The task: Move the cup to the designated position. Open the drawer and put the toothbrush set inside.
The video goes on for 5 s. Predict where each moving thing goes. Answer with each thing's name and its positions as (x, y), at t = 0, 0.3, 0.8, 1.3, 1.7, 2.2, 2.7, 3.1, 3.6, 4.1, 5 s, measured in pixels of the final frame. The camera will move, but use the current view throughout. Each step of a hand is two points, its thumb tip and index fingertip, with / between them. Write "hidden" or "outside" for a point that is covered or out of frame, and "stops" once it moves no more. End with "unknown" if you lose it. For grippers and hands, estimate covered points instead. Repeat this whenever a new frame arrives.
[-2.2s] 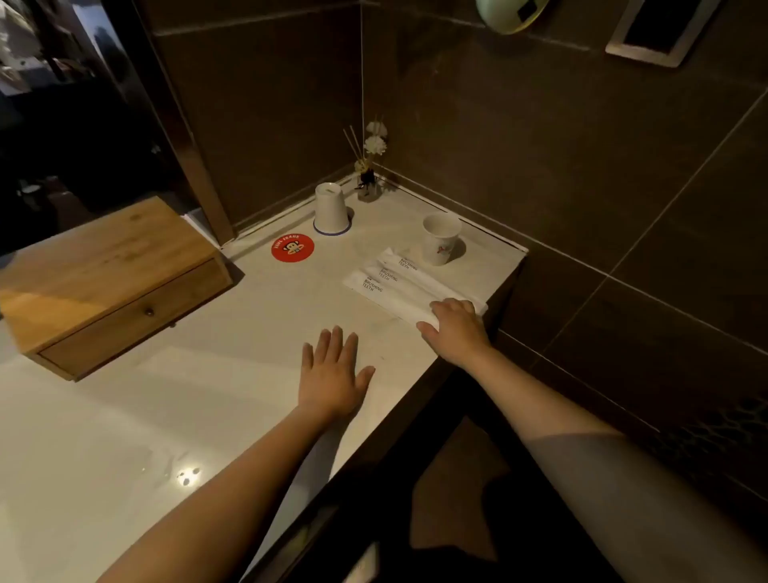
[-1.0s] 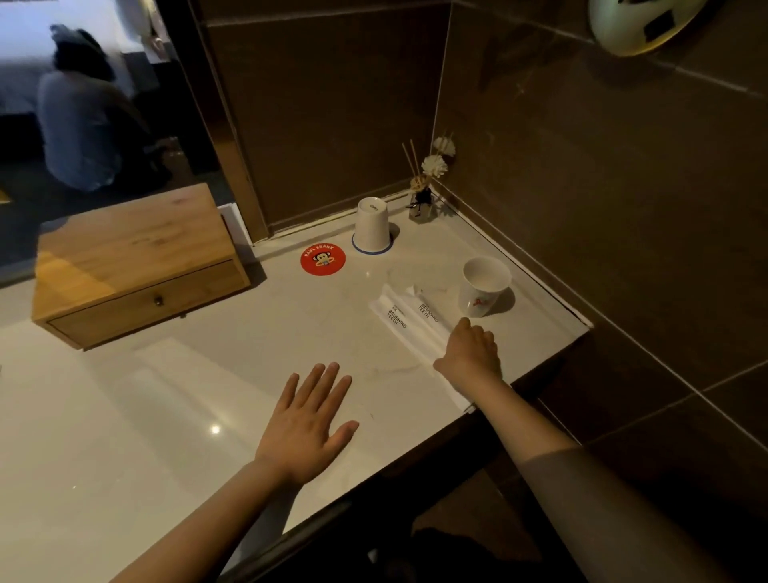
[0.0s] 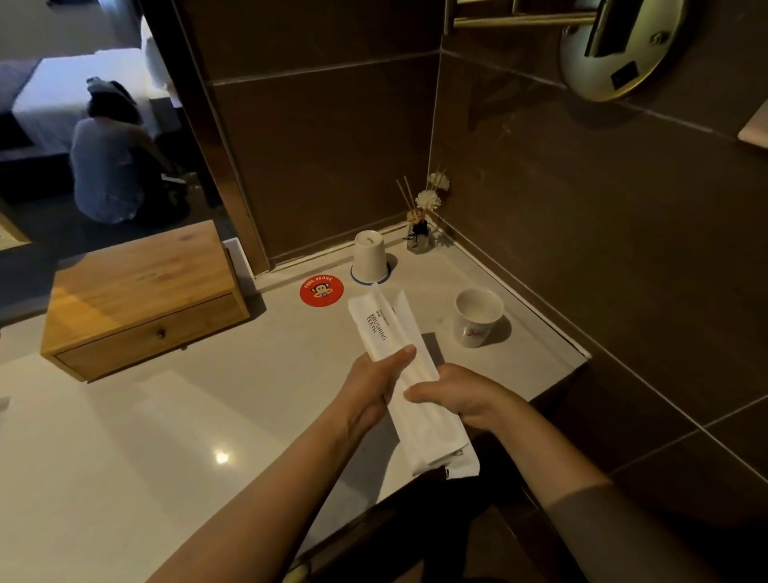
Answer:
white paper cup with red print: (476, 316) (476, 316) (474, 312) (416, 296) (364, 287) (321, 271) (315, 278) (314, 275) (313, 275) (305, 277) (305, 277)
white toothbrush packet: (426, 373) (423, 368) (394, 379) (355, 375) (310, 377) (296, 378) (293, 377) (289, 374) (282, 376) (195, 409) hidden
white toothbrush packet: (402, 382) (405, 376) (372, 383) (331, 384) (284, 385) (267, 388) (265, 386) (262, 385) (253, 390) (162, 432) hidden
wooden drawer with small knob: (160, 333) (160, 333) (160, 333) (160, 333) (160, 333) (160, 333) (160, 333) (160, 333) (160, 333) (160, 333) (161, 350)
left hand: (416, 350)/(408, 336) (412, 346)/(406, 333) (379, 354)/(375, 348) (338, 357)/(330, 343) (292, 355)/(279, 350) (271, 361)/(260, 353) (268, 361)/(260, 355) (266, 361)/(254, 353) (249, 361)/(241, 356) (157, 398)/(148, 391) unknown
right hand: (402, 390)/(402, 387) (443, 357)/(448, 360) (450, 331)/(480, 312) (403, 310)/(416, 299) (359, 284)/(375, 272) (311, 270)/(329, 234) (305, 281)/(318, 245) (302, 280)/(317, 243) (299, 279)/(322, 243) (180, 340)/(185, 341) (161, 357)/(150, 363)

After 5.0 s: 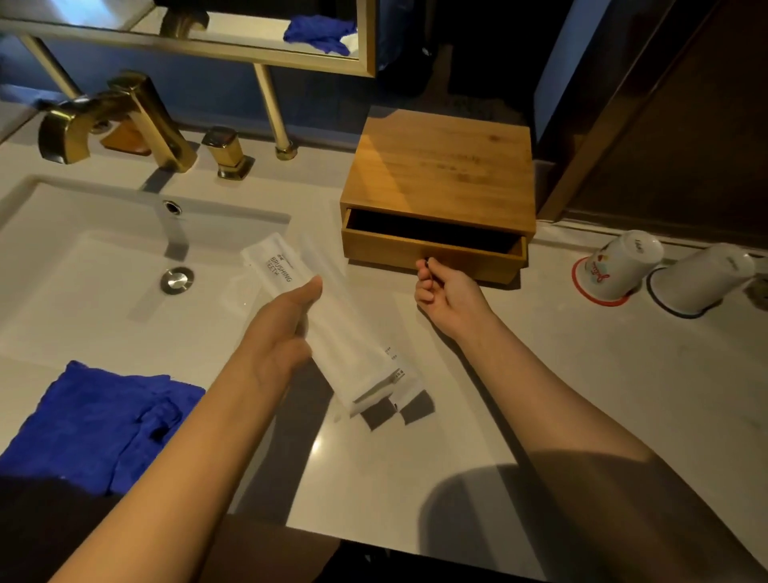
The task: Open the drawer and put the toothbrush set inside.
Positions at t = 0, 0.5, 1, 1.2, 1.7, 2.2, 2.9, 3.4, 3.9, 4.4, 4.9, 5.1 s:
white toothbrush packet: hidden hidden (235, 370) (251, 367) (313, 351) (402, 277) (437, 208) (463, 215) (453, 246) (468, 244) (428, 270) (429, 271)
white toothbrush packet: hidden hidden (199, 368) (217, 363) (278, 339) (359, 291) (355, 308) (376, 327) (348, 307) (322, 309) (316, 314) (316, 314)
wooden drawer with small knob: (430, 258) (424, 285) (425, 282) (422, 299) (426, 321) stops
right hand: (424, 263)/(416, 265) (424, 287)/(409, 294) (419, 270)/(419, 262) (418, 284)/(418, 281) (421, 305)/(420, 305) (392, 263)/(385, 288) (439, 217)/(426, 210) (444, 212)/(441, 204) (468, 236)/(467, 218) (462, 225)/(452, 233) (423, 251)/(417, 238) (427, 284)/(423, 257)

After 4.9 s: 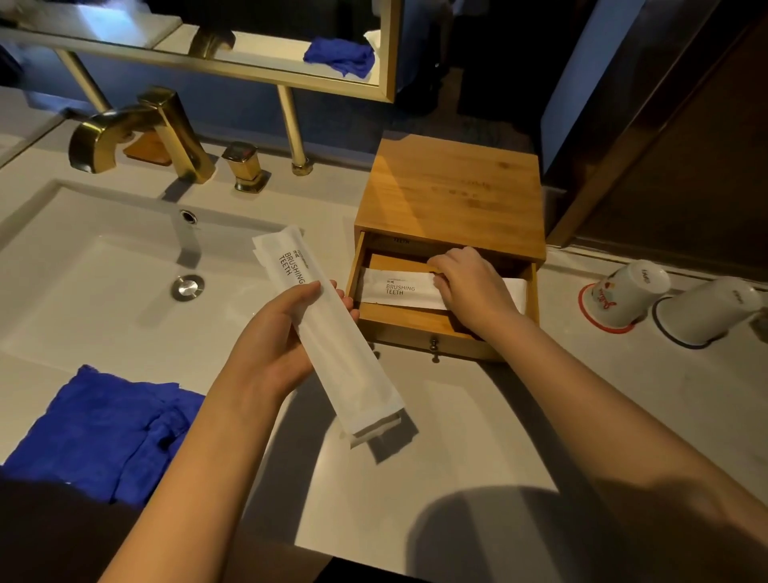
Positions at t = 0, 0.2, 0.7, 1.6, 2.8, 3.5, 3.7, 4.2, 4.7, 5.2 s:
white toothbrush packet: (439, 291) (440, 292) (437, 269) (434, 273) (438, 271) (446, 262) stops
white toothbrush packet: (330, 332) (329, 331) (328, 336) (337, 340) (340, 336) (382, 313) (409, 300) (453, 293) (444, 283) (443, 283)
white toothbrush packet: hidden hidden hidden hidden hidden (357, 329) (373, 338) (342, 330) (344, 334) (354, 333)
left hand: (331, 285)/(328, 281) (332, 285)/(324, 280) (333, 288)/(322, 285) (340, 293)/(331, 287) (343, 291)/(339, 284) (378, 275)/(377, 262) (379, 284)/(380, 268) (329, 280)/(346, 277) (333, 284)/(350, 280) (348, 281)/(362, 279)
right hand: (434, 272)/(429, 258) (438, 304)/(433, 277) (454, 299)/(456, 287) (459, 296)/(453, 283) (410, 296)/(407, 264) (381, 316)/(392, 308) (419, 297)/(415, 297) (469, 276)/(462, 272) (466, 267)/(464, 271) (427, 307)/(418, 293)

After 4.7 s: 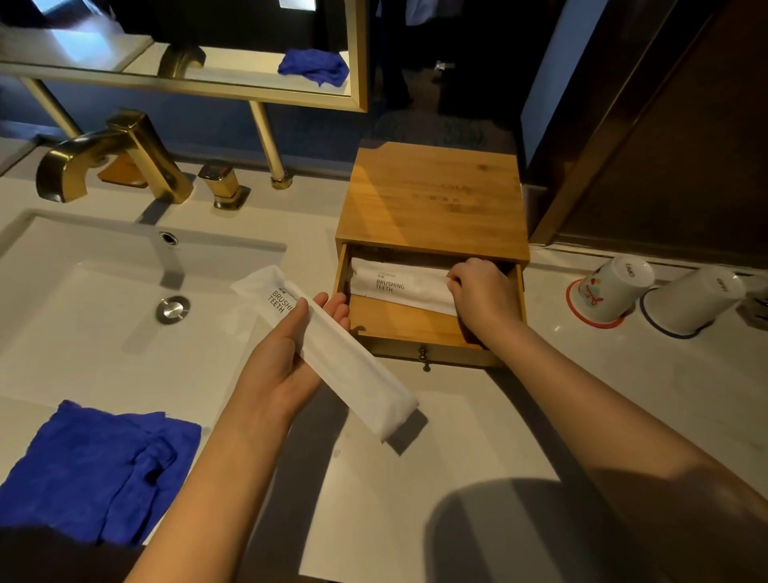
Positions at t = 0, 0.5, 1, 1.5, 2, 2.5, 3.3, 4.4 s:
white toothbrush packet: (329, 351) (340, 349) (342, 355) (340, 359) (337, 361) (344, 352) (434, 279) (419, 320)
left hand: (314, 301)/(332, 295) (329, 297)/(344, 294) (331, 303)/(348, 298) (332, 305)/(346, 300) (328, 307)/(344, 302) (326, 295)/(351, 292) (346, 296)/(347, 281) (337, 301)/(338, 291)
right hand: (450, 273)/(449, 276) (414, 317)/(404, 302) (431, 308)/(420, 299) (444, 295)/(445, 299) (445, 294)/(445, 305) (429, 305)/(425, 301) (458, 262)/(446, 261) (441, 300)/(438, 304)

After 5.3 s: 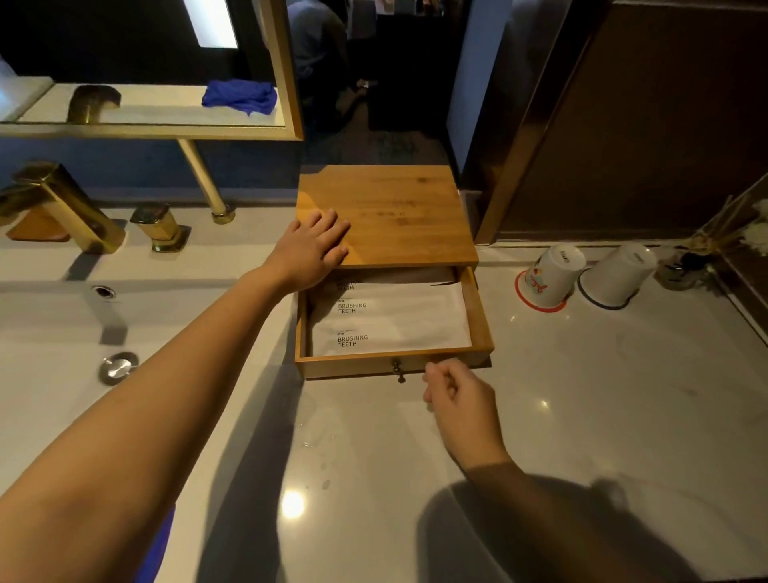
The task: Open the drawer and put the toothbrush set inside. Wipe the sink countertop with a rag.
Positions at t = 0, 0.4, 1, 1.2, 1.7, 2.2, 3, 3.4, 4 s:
wooden drawer with small knob: (397, 364) (394, 357) (386, 290) (386, 279) stops
blue rag: (156, 551) (156, 551) (156, 551) (156, 551) (156, 551) (156, 551) (69, 566) (100, 558) (335, 385)
left hand: (346, 245)/(346, 216) (342, 247)/(343, 216) (338, 253)/(344, 220) (337, 252)/(343, 220) (336, 254)/(340, 227) (278, 317)/(273, 274) (16, 570)/outside (30, 557)/(23, 507) (168, 482)/(148, 438)
right hand: (428, 366)/(423, 386) (390, 361)/(382, 371) (385, 291)/(374, 304) (384, 278)/(373, 293) (385, 276)/(382, 296) (380, 284)/(376, 310) outside/(86, 521) (134, 558)/(140, 552) (342, 403)/(355, 397)

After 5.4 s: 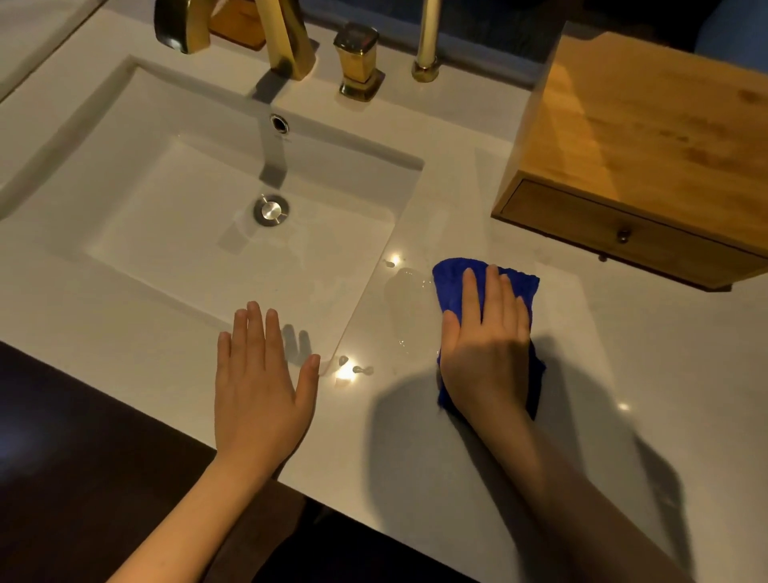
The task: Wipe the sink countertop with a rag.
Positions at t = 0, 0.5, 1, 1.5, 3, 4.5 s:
blue rag: (487, 337) (488, 356) (434, 324) (495, 322) (307, 385) (268, 372)
left hand: (313, 354)/(267, 309) (315, 354)/(271, 308) (312, 355)/(267, 307) (280, 371)/(232, 325) (215, 355)/(190, 314) (188, 355)/(176, 308)
right hand: (456, 308)/(476, 278) (476, 318)/(477, 288) (384, 294)/(387, 262) (463, 316)/(481, 261) (257, 369)/(294, 356) (215, 366)/(236, 330)

